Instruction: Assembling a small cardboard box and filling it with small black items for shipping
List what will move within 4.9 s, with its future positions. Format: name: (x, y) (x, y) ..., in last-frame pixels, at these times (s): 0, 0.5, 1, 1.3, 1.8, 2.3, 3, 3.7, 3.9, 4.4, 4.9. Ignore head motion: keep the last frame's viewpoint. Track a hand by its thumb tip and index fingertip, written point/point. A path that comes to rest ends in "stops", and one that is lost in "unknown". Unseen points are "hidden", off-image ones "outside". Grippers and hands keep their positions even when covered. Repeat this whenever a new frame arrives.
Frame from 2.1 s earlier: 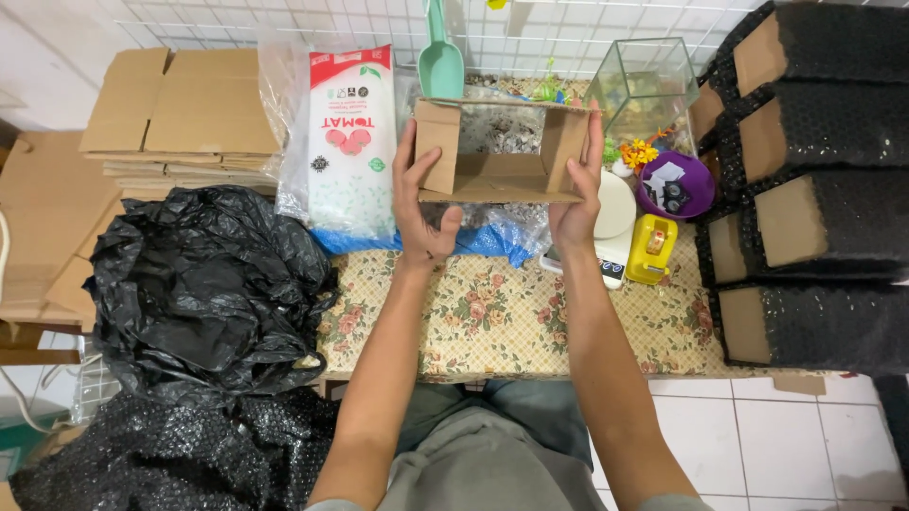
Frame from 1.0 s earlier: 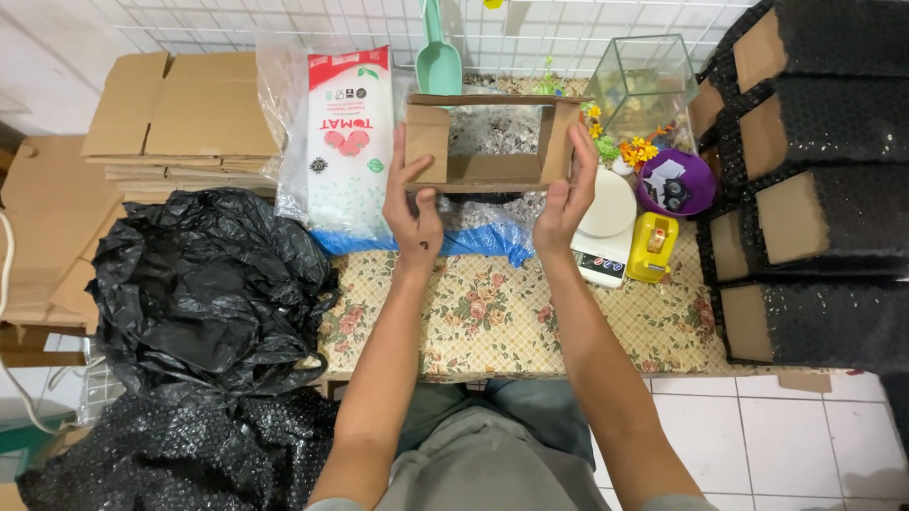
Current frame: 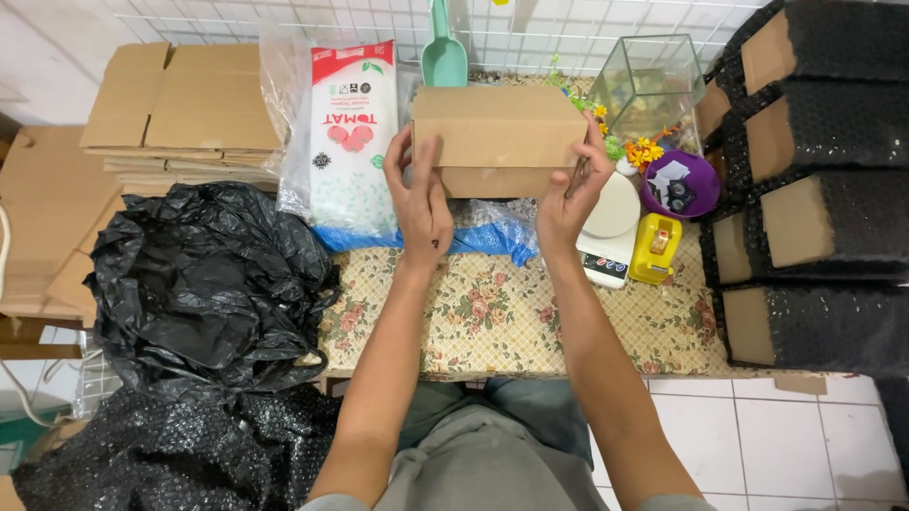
small cardboard box: (498, 142) (503, 137) (503, 120) (500, 104) (507, 106) (498, 120) (466, 156) (458, 150) (480, 141) (493, 133) (491, 130)
left hand: (429, 174)/(430, 137) (437, 170)/(401, 134) (436, 164)/(409, 130) (431, 162)/(406, 135) (433, 164)/(409, 140) (392, 167)/(393, 138) (387, 156)/(421, 136) (413, 166)/(415, 140) (426, 174)/(443, 135) (440, 212)/(456, 174) (441, 182)/(431, 167)
right hand: (557, 174)/(578, 145) (563, 162)/(598, 128) (564, 162)/(604, 127) (599, 170)/(601, 130) (602, 158)/(594, 133) (590, 164)/(596, 125) (589, 192)/(518, 138) (520, 232)/(482, 182) (525, 221)/(504, 168) (536, 214)/(529, 160) (501, 194)/(539, 162)

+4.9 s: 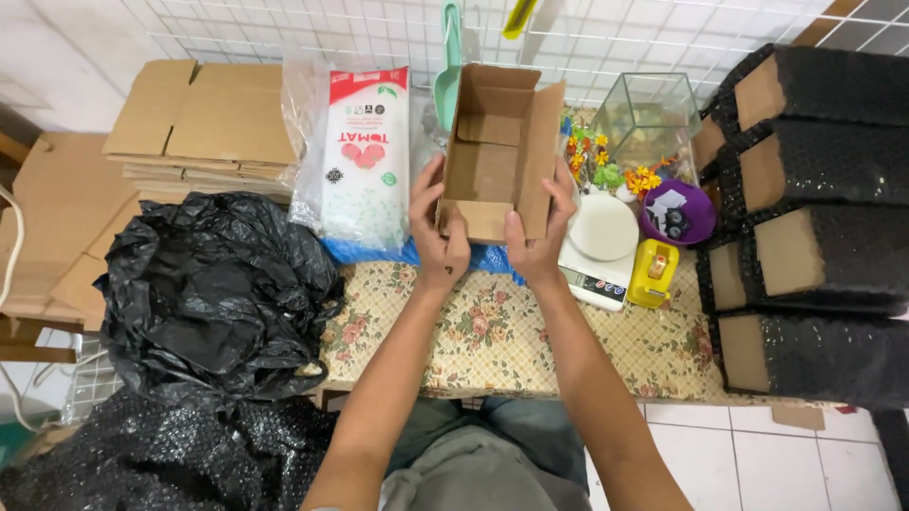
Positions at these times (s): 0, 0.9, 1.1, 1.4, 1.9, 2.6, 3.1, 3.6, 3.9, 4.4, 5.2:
small cardboard box: (500, 153) (486, 155) (479, 163) (475, 162) (491, 156) (485, 145) (489, 141) (484, 147) (496, 153) (482, 154) (482, 152)
left hand: (451, 200)/(443, 185) (491, 117)/(511, 67) (492, 155)/(502, 138) (471, 139)/(489, 141) (483, 205)/(467, 156) (452, 190)/(470, 162) (458, 192)/(474, 174) (456, 197)/(471, 176) (448, 197)/(468, 179) (464, 209)/(469, 206) (457, 211)/(467, 203)
right hand: (507, 214)/(544, 185) (508, 211)/(529, 178) (504, 206)/(520, 172) (491, 206)/(500, 168) (507, 214)/(501, 165) (503, 195)/(502, 168) (515, 189)/(506, 162) (511, 166)/(500, 157) (570, 167)/(553, 164) (530, 150)/(525, 118) (520, 172)/(498, 140)

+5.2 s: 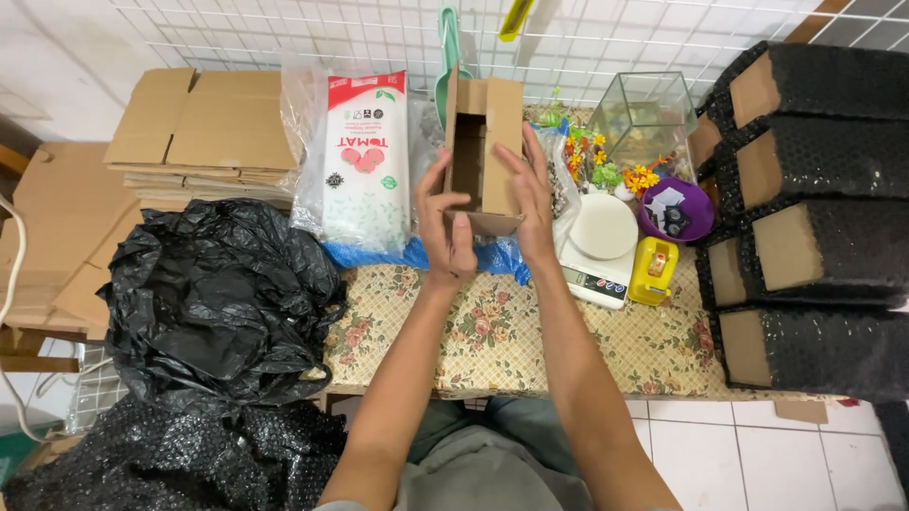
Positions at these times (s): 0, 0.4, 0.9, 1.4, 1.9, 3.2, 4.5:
small cardboard box: (483, 153) (477, 155) (485, 150) (491, 160) (487, 170) (475, 182) (478, 182)
left hand: (460, 212)/(469, 204) (457, 195)/(443, 191) (477, 200)/(479, 178) (461, 181)/(471, 181) (494, 134)/(479, 86) (468, 154)/(479, 90) (454, 153)/(480, 137)
right hand: (521, 172)/(498, 141) (536, 208)/(497, 150) (509, 187)/(497, 151) (519, 181)/(504, 166) (506, 185)/(499, 187) (473, 126)/(470, 109) (490, 120)/(486, 110)

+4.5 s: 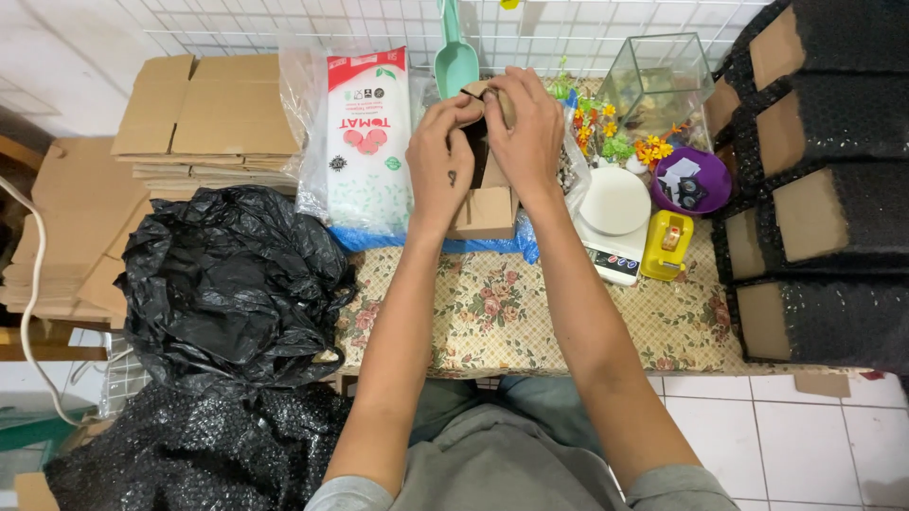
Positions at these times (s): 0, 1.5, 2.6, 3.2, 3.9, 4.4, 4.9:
small cardboard box: (481, 162) (478, 150) (514, 139) (516, 154) (510, 150) (516, 172) (522, 172)
left hand: (455, 133)/(481, 115) (438, 114)/(416, 83) (409, 142)/(435, 121) (429, 160)/(433, 149) (454, 167)/(443, 102) (478, 189)/(455, 109) (499, 204)/(459, 119)
right hand: (492, 96)/(487, 86) (489, 197)/(520, 130) (606, 158)/(598, 150) (594, 156)/(591, 166) (552, 196)/(591, 131) (546, 175)/(596, 122) (534, 177)/(635, 104)

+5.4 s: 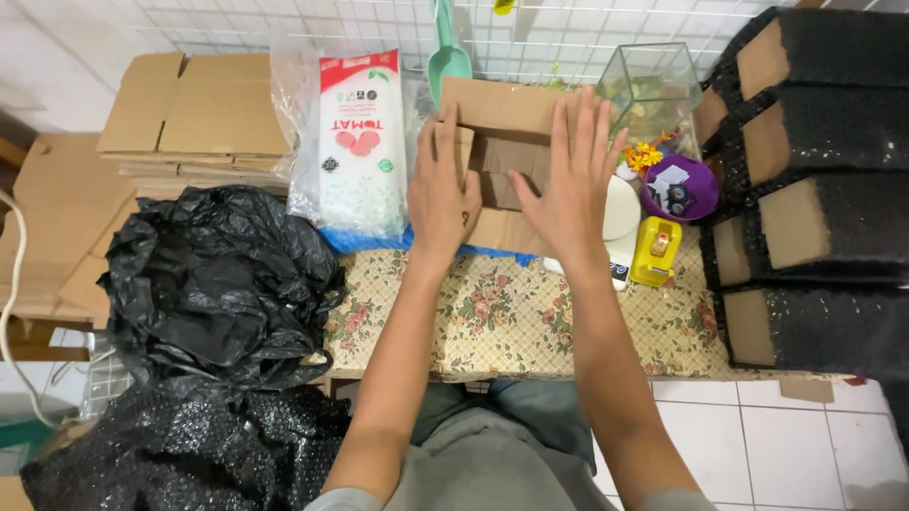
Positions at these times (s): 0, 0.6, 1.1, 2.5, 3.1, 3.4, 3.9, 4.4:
small cardboard box: (513, 166) (501, 167) (500, 166) (514, 176) (441, 122) (434, 117) (441, 117) (512, 149)
small black plastic-wrapped packet: (490, 199) (490, 199) (490, 199) (490, 199) (490, 199) (489, 195) (478, 210) (540, 204)
left hand: (460, 170)/(449, 104) (425, 144)/(417, 115) (454, 157)/(415, 130) (439, 177)/(411, 127) (369, 154)/(312, 118) (365, 157)/(305, 124) (371, 153)/(314, 120) (420, 144)/(408, 107)
right hand: (509, 169)/(562, 101) (548, 159)/(546, 137) (619, 162)/(628, 131) (482, 200)/(482, 176) (557, 166)/(553, 154) (481, 193)/(485, 172) (487, 224)/(481, 186) (532, 238)/(531, 187)

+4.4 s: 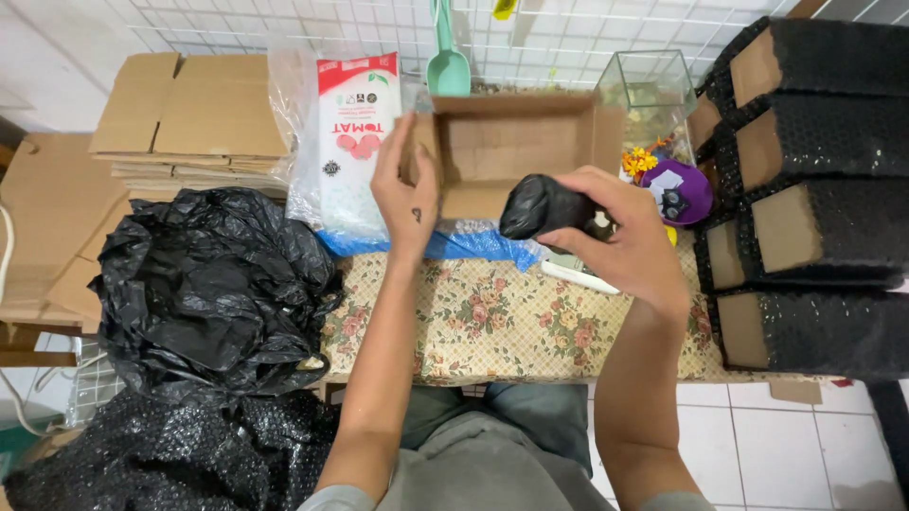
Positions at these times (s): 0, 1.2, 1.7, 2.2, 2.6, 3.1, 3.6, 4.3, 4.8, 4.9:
small cardboard box: (514, 153) (528, 167) stops
small black plastic-wrapped packet: (551, 209) (520, 175) (518, 175) (524, 171) (518, 174) (517, 171) (516, 176) (516, 166) stops
left hand: (422, 148)/(411, 110) (508, 182)/(527, 162) (499, 179)/(500, 151) (510, 167)/(503, 152) (510, 172)/(509, 154) (503, 181)/(501, 151) (506, 181)/(503, 157) (558, 199)/(582, 190) (606, 251)/(623, 252) (598, 246)/(616, 245)
right hand: (536, 242)/(536, 191) (511, 183)/(507, 161) (523, 171)/(519, 156) (539, 169)/(545, 155) (515, 181)/(521, 153) (518, 171)/(522, 151) (518, 170)/(518, 159) (661, 169)/(648, 176) (648, 189)/(643, 201) (645, 188)/(643, 189)

